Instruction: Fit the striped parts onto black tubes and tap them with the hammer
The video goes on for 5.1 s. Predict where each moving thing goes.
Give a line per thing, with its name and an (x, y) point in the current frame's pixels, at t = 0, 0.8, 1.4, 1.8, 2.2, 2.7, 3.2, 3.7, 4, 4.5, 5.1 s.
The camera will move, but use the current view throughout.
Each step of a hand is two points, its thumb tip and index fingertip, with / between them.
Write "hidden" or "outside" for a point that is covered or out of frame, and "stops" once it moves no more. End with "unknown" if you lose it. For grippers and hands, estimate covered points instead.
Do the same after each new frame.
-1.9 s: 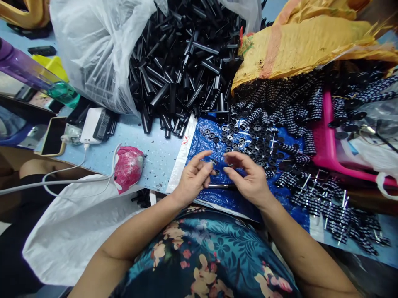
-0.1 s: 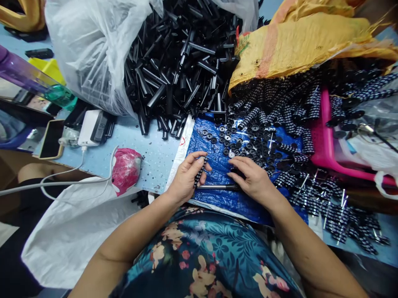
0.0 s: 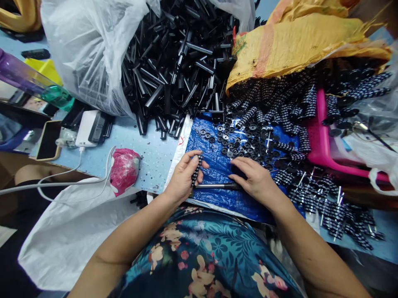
small hammer with yellow tip: (224, 186) (224, 186) (224, 186) (224, 186) (224, 186) (224, 186) (224, 186) (224, 186) (224, 186) (224, 171) (218, 188)
black-and-white striped part: (197, 169) (217, 177) (213, 179) (222, 178) (220, 178) (215, 174) (231, 172) (220, 184) (215, 183) (181, 169) (161, 183)
black plastic tube: hidden hidden hidden hidden (163, 123) (180, 149) (204, 160) (216, 178) (212, 178) (185, 166) (164, 181)
small black round cap: (234, 166) (226, 169) (217, 168) hidden hidden hidden hidden hidden hidden hidden hidden
left hand: (202, 157)/(202, 153) (225, 176)/(221, 177) (220, 172)/(219, 173) (189, 140)/(188, 143) (166, 119)/(163, 124) (183, 160)/(184, 154) (210, 159)/(213, 162) (225, 168)/(227, 169) (221, 174)/(223, 167) (191, 175)/(186, 168) (167, 185)/(164, 181)
right hand: (230, 173)/(226, 163) (232, 166)/(228, 168) (215, 186)/(220, 166) (212, 193)/(222, 159) (213, 194)/(218, 161) (208, 191)/(218, 156) (221, 188)/(238, 156) (212, 200)/(228, 167) (211, 198)/(227, 166) (223, 177)/(219, 172) (218, 192)/(211, 184)

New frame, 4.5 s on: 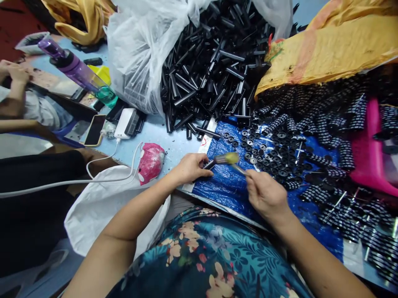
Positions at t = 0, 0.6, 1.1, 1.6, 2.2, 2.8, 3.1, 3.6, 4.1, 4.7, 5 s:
small hammer with yellow tip: (249, 175) (240, 192) (245, 188) (245, 188) (245, 188) (245, 188) (245, 188) (245, 188) (244, 174) (250, 194) (239, 186)
black-and-white striped part: (204, 167) (186, 177) hidden hidden hidden hidden hidden hidden hidden hidden hidden
black plastic tube: (208, 166) (188, 175) hidden hidden hidden hidden hidden hidden hidden hidden hidden
black-and-white striped part: hidden hidden hidden (268, 128) (274, 167) (245, 168) (239, 177) (233, 174) (208, 164) (158, 194) hidden
black plastic tube: (208, 133) (208, 133) (212, 124) (199, 125) (236, 162) (234, 165) (237, 169) (229, 171) (211, 163) (157, 191) hidden
left hand: (213, 174)/(208, 167) (190, 180)/(188, 176) (212, 128)/(214, 131) (198, 128)/(201, 126) (245, 158)/(239, 163) (250, 170)/(242, 171) (242, 161)/(240, 169) (237, 164)/(231, 164) (218, 171)/(211, 167) (186, 184)/(179, 178) (194, 144)/(185, 148)
right hand: (248, 181)/(244, 175) (241, 196)/(235, 186) (265, 160)/(260, 155) (276, 135)/(272, 130) (289, 147)/(263, 152) (236, 191)/(262, 156) (233, 196)/(261, 165) (233, 198)/(255, 165) (249, 180)/(243, 176) (242, 195)/(237, 187) (237, 179)/(237, 173)

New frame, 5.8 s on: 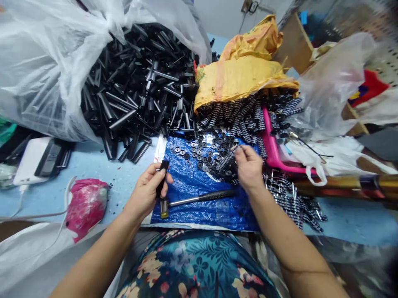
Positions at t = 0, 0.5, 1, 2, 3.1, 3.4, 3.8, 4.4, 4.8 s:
small hammer with yellow tip: (198, 199) (198, 199) (198, 199) (198, 200) (212, 206) stops
black-and-white striped part: (226, 160) (213, 185) (191, 190) (165, 184) (104, 251) hidden hidden hidden hidden
black plastic tube: (162, 176) (180, 182) (183, 187) (167, 179) (104, 245) hidden hidden hidden hidden
black-and-white striped part: hidden hidden hidden hidden hidden hidden (215, 175) (168, 195) (173, 200)
left hand: (169, 171)/(168, 169) (194, 183)/(190, 185) (196, 190)/(191, 195) (175, 184)/(173, 179) (168, 193)/(170, 191) (170, 215)/(171, 210) (196, 174)/(197, 174) (176, 180)/(177, 178) (181, 183)/(181, 189)
right hand: (235, 147)/(231, 149) (216, 166)/(201, 167) (192, 213)/(200, 176) (197, 206)/(195, 192) (224, 194)/(224, 185) (244, 153)/(257, 152) (212, 181)/(219, 167) (215, 167)/(211, 160) (208, 161)/(204, 158)

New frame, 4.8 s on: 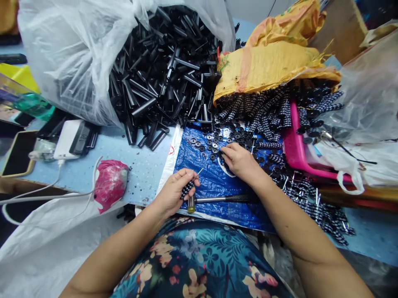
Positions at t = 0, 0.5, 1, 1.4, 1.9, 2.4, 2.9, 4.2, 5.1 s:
black-and-white striped part: (188, 187) (186, 188) (196, 187) (199, 191) (204, 191) (204, 190) (186, 184) (189, 181) (196, 183)
small black round cap: hidden (245, 143) (216, 168) (217, 178) (217, 181) (215, 183) (190, 173) hidden hidden
small black round cap: hidden hidden hidden hidden hidden hidden hidden (201, 149) (206, 172)
left hand: (197, 172)/(195, 178) (195, 173)/(194, 179) (208, 175)/(205, 180) (210, 183)/(206, 188) (212, 186)/(208, 189) (213, 186)/(207, 189) (191, 168)/(193, 171) (194, 172)/(195, 169) (202, 178)/(201, 180)
right hand: (223, 155)/(219, 152) (241, 143)/(240, 140) (219, 165)/(215, 162) (218, 177)/(212, 172) (220, 179)/(214, 174) (215, 184)/(211, 177) (214, 160)/(207, 158) (203, 156)/(201, 153) (209, 168)/(207, 167)

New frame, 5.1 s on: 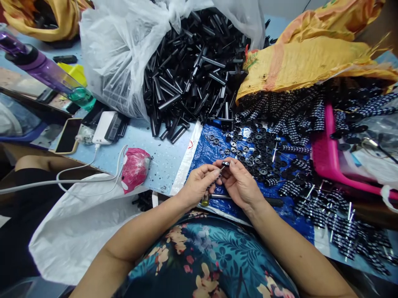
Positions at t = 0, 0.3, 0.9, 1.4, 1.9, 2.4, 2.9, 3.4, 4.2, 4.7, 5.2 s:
small hammer with yellow tip: (239, 199) (239, 199) (239, 199) (239, 199) (239, 199) (239, 199) (239, 199) (239, 199) (241, 199) (230, 179) (238, 193)
black-and-white striped part: (215, 175) (214, 174) (204, 174) (193, 172) (214, 177) (212, 181) (213, 189) (251, 196) (205, 172) (196, 169) (154, 202)
black plastic tube: hidden hidden hidden hidden hidden hidden (175, 128) (221, 174) (208, 169) (199, 167) (157, 200)
small black round cap: (225, 166) (222, 166) (212, 164) (216, 154) (222, 169) (215, 165) hidden hidden hidden hidden hidden
left hand: (221, 170)/(219, 174) (218, 170)/(217, 174) (208, 166)/(207, 161) (200, 161)/(201, 159) (222, 173)/(218, 176) (216, 168)/(220, 170) (178, 134)/(178, 137) (227, 164)/(223, 170) (216, 177)/(211, 173) (204, 179)/(196, 174) (167, 203)/(164, 194)
right hand: (230, 162)/(226, 162) (225, 164)/(223, 162) (216, 163)/(216, 156) (218, 151)/(215, 150) (227, 165)/(220, 163) (207, 196)/(215, 163) (211, 210)/(217, 169) (234, 213)/(262, 182) (230, 203)/(231, 190) (227, 186)/(223, 177) (230, 196)/(225, 188)

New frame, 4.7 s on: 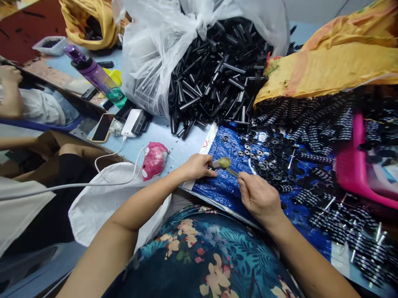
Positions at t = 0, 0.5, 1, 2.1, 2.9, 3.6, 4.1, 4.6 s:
small hammer with yellow tip: (243, 179) (249, 194) (241, 189) (241, 189) (241, 189) (243, 190) stops
black-and-white striped part: (210, 166) (172, 189) hidden hidden hidden hidden hidden hidden
black plastic tube: (213, 165) (174, 187) hidden hidden hidden hidden hidden hidden
black-and-white striped part: hidden hidden hidden (268, 178) (248, 181) (211, 164) (208, 165) (145, 200)
black plastic tube: hidden hidden (245, 124) (227, 159) (248, 172) (214, 162) (211, 162) (145, 199)
left hand: (216, 176)/(209, 170) (183, 191)/(181, 183) (247, 125)/(246, 129) (236, 160)/(231, 165) (248, 168)/(246, 171) (216, 167)/(215, 163) (215, 172)/(208, 166) (180, 174)/(179, 167)
right hand: (240, 183)/(236, 175) (241, 194)/(237, 186) (292, 171)/(288, 163) (276, 161)/(255, 159) (236, 195)/(264, 167) (244, 190)/(241, 184) (234, 190)/(228, 181) (237, 193)/(235, 187)

